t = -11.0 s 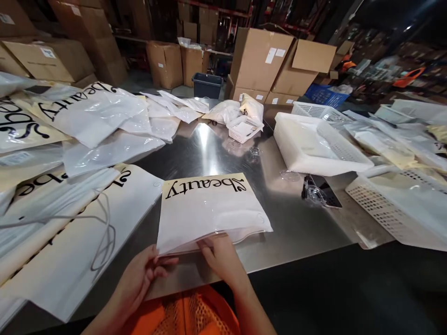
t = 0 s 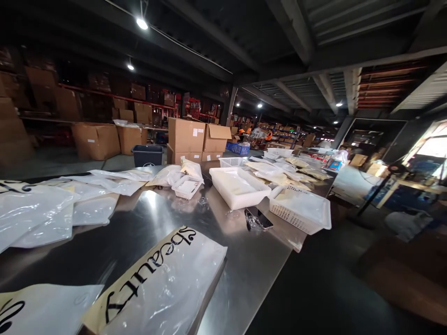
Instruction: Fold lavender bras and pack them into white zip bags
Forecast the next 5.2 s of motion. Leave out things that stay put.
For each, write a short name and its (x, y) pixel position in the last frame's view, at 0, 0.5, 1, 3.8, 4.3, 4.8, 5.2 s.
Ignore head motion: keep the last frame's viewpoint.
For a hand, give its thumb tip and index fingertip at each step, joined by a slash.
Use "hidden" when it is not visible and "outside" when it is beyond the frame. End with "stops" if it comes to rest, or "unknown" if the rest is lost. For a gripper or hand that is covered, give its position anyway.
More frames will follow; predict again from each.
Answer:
white Sbeauty zip bag: (164, 284) (156, 305) (153, 321) (153, 315) (154, 315) outside outside

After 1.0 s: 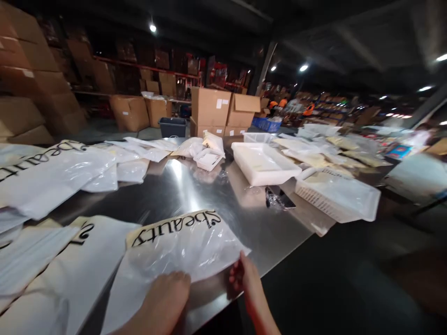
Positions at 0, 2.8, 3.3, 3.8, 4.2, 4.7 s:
white Sbeauty zip bag: (178, 259) (177, 254) (179, 254) (171, 266) stops
clear plastic bra insert: hidden hidden hidden (174, 306) (182, 311) (188, 300)
left hand: (194, 291)/(192, 286) (176, 230)/(191, 218) (176, 238)/(193, 227) outside/(196, 319) (158, 311)/(145, 318) (154, 301)/(148, 305)

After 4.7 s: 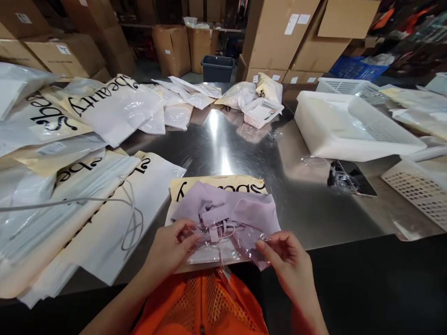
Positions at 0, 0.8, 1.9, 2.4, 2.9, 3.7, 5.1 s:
lavender bra: (227, 219) (225, 219) (227, 220) (224, 217) (226, 224) (221, 232) (224, 241)
clear plastic bra insert: (227, 244) (228, 238) (228, 246) (215, 291) (359, 281) (240, 209) (244, 222)
left hand: (199, 234)/(194, 234) (210, 226)/(204, 223) (205, 236)/(210, 229) (213, 226)/(226, 214) (185, 224)/(193, 224) (192, 242)/(192, 249) (209, 228)/(219, 214)
right hand: (259, 241)/(269, 243) (263, 230)/(265, 224) (285, 243)/(292, 237) (236, 242)/(237, 245) (354, 247)/(343, 249) (247, 199)/(241, 200) (256, 239)/(263, 237)

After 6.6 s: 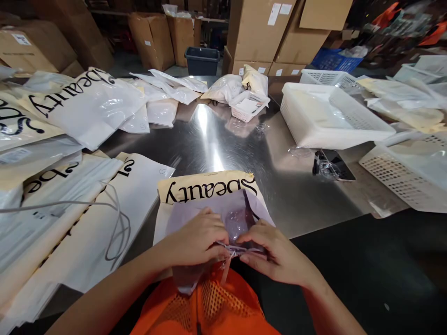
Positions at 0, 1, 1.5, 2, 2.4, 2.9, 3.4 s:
lavender bra: (217, 233) (227, 242) (228, 256) (220, 242) (219, 239) (221, 241) (224, 239)
clear plastic bra insert: (237, 223) (245, 239) hidden hidden hidden hidden hidden
left hand: (232, 253)/(224, 251) (231, 262)/(233, 260) (240, 267)/(231, 262) (198, 238)/(226, 234) (180, 239)/(209, 248) (182, 260)/(191, 261) (208, 253)/(218, 237)
right hand: (242, 254)/(237, 250) (323, 283)/(314, 280) (194, 233)/(185, 216) (247, 266)/(229, 221) (243, 233)/(230, 238) (206, 212)/(200, 200) (232, 286)/(221, 270)

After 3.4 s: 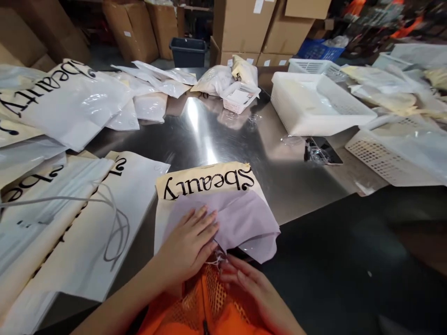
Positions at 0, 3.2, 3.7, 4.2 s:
white Sbeauty zip bag: (210, 203) (239, 201) (243, 189) (232, 182)
lavender bra: (227, 228) hidden hidden (224, 209)
left hand: (212, 243)/(221, 227) (238, 237)/(241, 237) (198, 228)/(207, 227) (197, 212)/(201, 208)

